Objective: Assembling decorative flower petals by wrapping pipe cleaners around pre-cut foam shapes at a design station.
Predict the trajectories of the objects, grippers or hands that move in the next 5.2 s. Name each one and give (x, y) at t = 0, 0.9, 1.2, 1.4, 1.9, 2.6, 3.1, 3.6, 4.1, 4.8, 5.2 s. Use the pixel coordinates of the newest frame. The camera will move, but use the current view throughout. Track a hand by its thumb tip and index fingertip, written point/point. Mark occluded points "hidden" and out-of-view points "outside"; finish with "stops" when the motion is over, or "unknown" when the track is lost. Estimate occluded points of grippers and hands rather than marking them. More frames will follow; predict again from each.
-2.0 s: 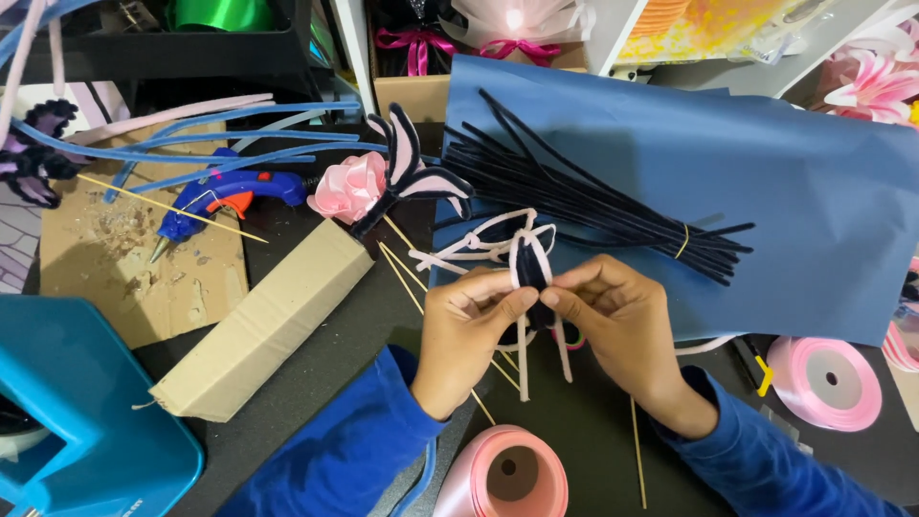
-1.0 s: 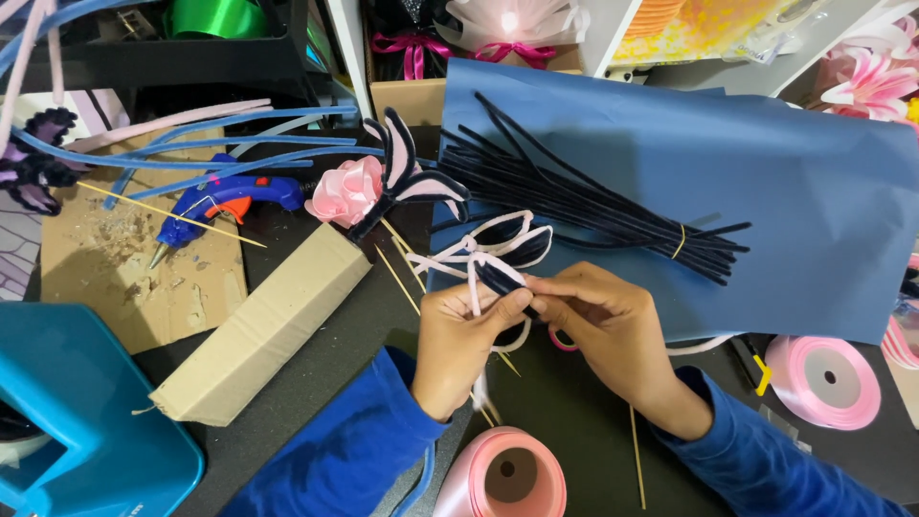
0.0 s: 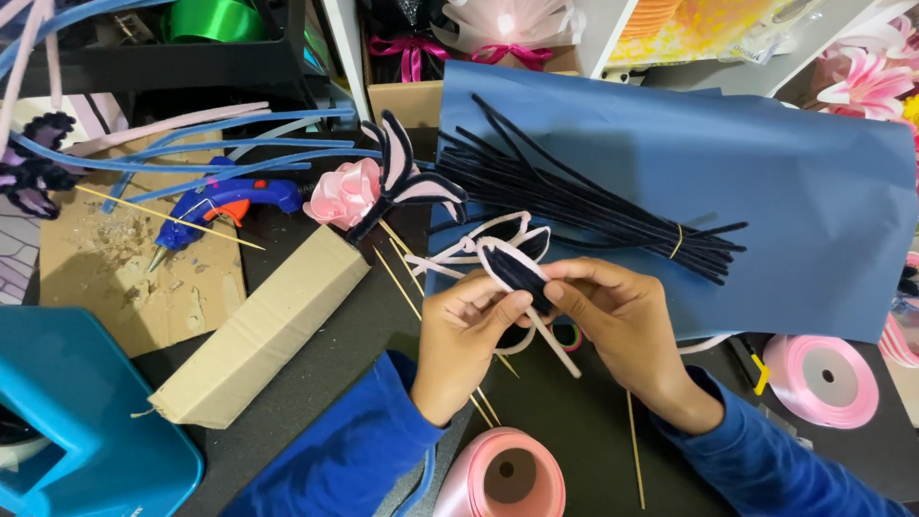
navy pipe-cleaner petal with pink edging: (515, 274) (509, 271) (500, 272) (497, 272) (501, 279) (502, 275) (487, 268) (482, 276) (479, 276) (473, 285) (473, 285)
left hand: (531, 294)/(534, 280) (533, 293)/(535, 294) (524, 291)/(525, 292) (526, 290)/(527, 288) (530, 295)/(529, 286) (529, 294)/(528, 285) (512, 289)/(511, 281) (519, 288)/(517, 276) (521, 288)/(516, 274) (517, 286)/(514, 279) (522, 284)/(518, 282)
right hand: (546, 289)/(540, 274) (547, 294)/(547, 279) (538, 299)/(531, 279) (542, 299)/(534, 281) (544, 302)/(536, 282) (546, 302)/(537, 288) (533, 312)/(527, 280) (531, 312)/(525, 287) (533, 310)/(524, 289) (530, 304)/(521, 286) (539, 298)/(525, 288)

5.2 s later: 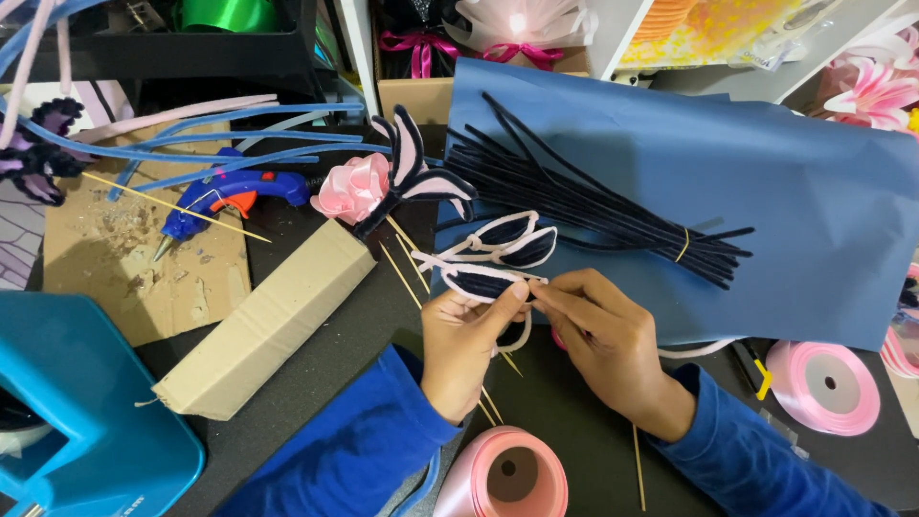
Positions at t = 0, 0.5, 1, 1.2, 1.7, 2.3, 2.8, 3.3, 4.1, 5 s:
navy pipe-cleaner petal with pink edging: (482, 283) (481, 290) (487, 289) (486, 286) (511, 282) stops
navy pipe-cleaner petal with pink edging: hidden hidden hidden hidden (552, 308) (560, 298) (573, 319) (549, 331) (528, 346) (518, 366)
left hand: (530, 283)/(526, 281) (531, 291)/(527, 285) (543, 293)/(536, 277) (531, 295)/(540, 284) (575, 340)/(579, 355) (547, 313)/(570, 336) (546, 309)/(560, 287) (543, 302)/(548, 297) (550, 312)/(551, 309) (552, 329)/(553, 330)
right hand: (546, 298)/(533, 287) (542, 298)/(532, 285) (545, 298)/(539, 287) (542, 310)/(540, 295) (546, 298)/(520, 278) (578, 263)/(552, 260) (563, 303)/(558, 286) (566, 305)/(546, 291) (560, 303)/(545, 296) (561, 324)/(546, 320)

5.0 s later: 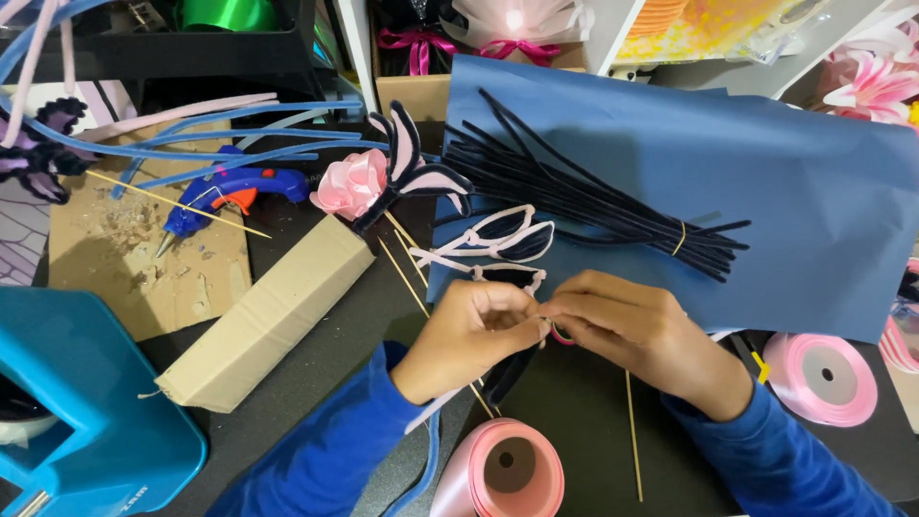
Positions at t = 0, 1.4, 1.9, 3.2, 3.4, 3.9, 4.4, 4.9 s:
navy pipe-cleaner petal with pink edging: (514, 359) (530, 320) (529, 317) (516, 307) (513, 312) (514, 326) (521, 308) (518, 299)
wooden skewer: (633, 431) (633, 431) (633, 431) (583, 403) (588, 415) (639, 435) stops
left hand: (548, 322)/(549, 323) (539, 296)/(558, 284) (539, 306)/(556, 290) (546, 303)/(552, 291) (545, 308)/(553, 298) (532, 337)/(547, 331) (539, 308)/(548, 300) (534, 308)/(539, 298)
right hand: (556, 316)/(542, 312) (569, 288)/(559, 289) (564, 299)/(562, 294) (551, 314)/(551, 300) (549, 319)/(553, 305) (548, 336)/(548, 331) (554, 319)/(546, 311) (551, 303)/(536, 293)

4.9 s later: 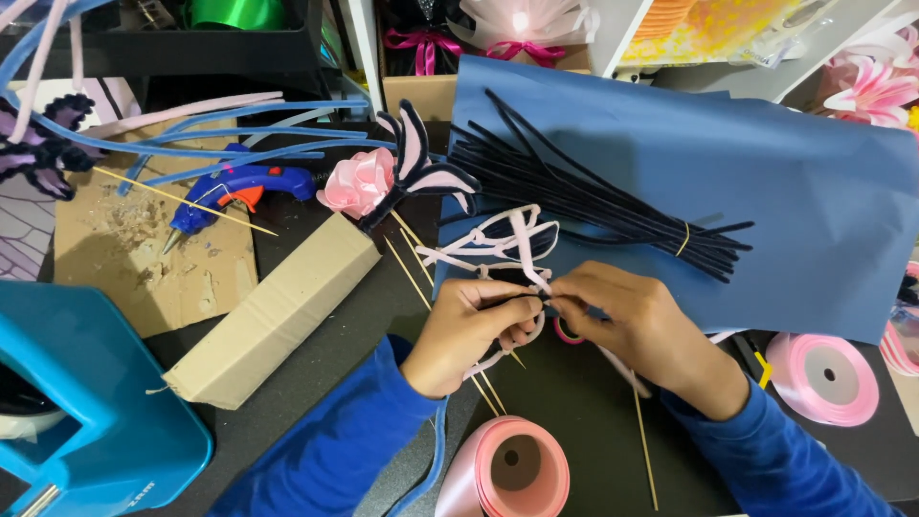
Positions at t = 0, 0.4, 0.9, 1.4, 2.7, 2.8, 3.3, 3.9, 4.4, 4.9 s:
navy pipe-cleaner petal with pink edging: (523, 297) (522, 299) (519, 308) (527, 312) (534, 318) (534, 321) (531, 328) (543, 323) (530, 321) (527, 335)
left hand: (539, 307)/(543, 297) (541, 314)/(544, 305) (546, 316)/(554, 306) (543, 318)/(552, 311) (549, 318)/(557, 326) (545, 327)/(552, 336) (543, 320)/(554, 329) (530, 297)/(559, 294) (557, 312)/(558, 293) (553, 328)/(549, 319)
right hand: (556, 301)/(541, 291) (560, 301)/(551, 303) (559, 302)/(546, 303) (555, 311)/(548, 310) (561, 305)/(542, 309) (561, 310)/(542, 312) (555, 318)/(548, 318) (557, 295)/(556, 286) (554, 290)/(552, 286) (545, 311)/(540, 311)

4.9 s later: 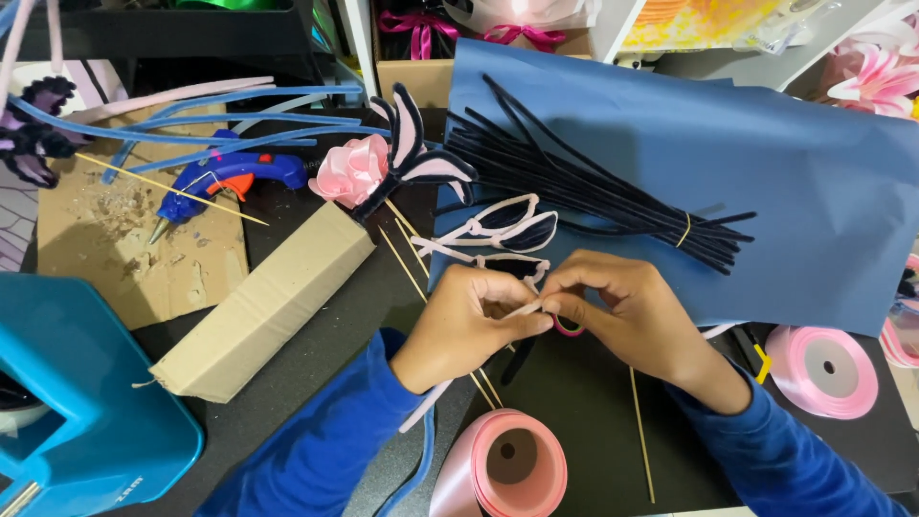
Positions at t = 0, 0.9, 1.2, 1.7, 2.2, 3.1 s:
navy pipe-cleaner petal with pink edging: (524, 327) (535, 327) (540, 328) (540, 313) (524, 296) (539, 275)
left hand: (550, 321)/(546, 312) (544, 296)/(549, 286) (552, 291)/(554, 281) (542, 272)/(545, 260) (523, 263)/(522, 248) (546, 287)/(545, 266)
right hand: (543, 303)/(537, 303) (550, 281)/(554, 272) (549, 280)/(542, 276) (553, 284)/(542, 256) (525, 289)/(522, 286) (549, 280)/(555, 270)

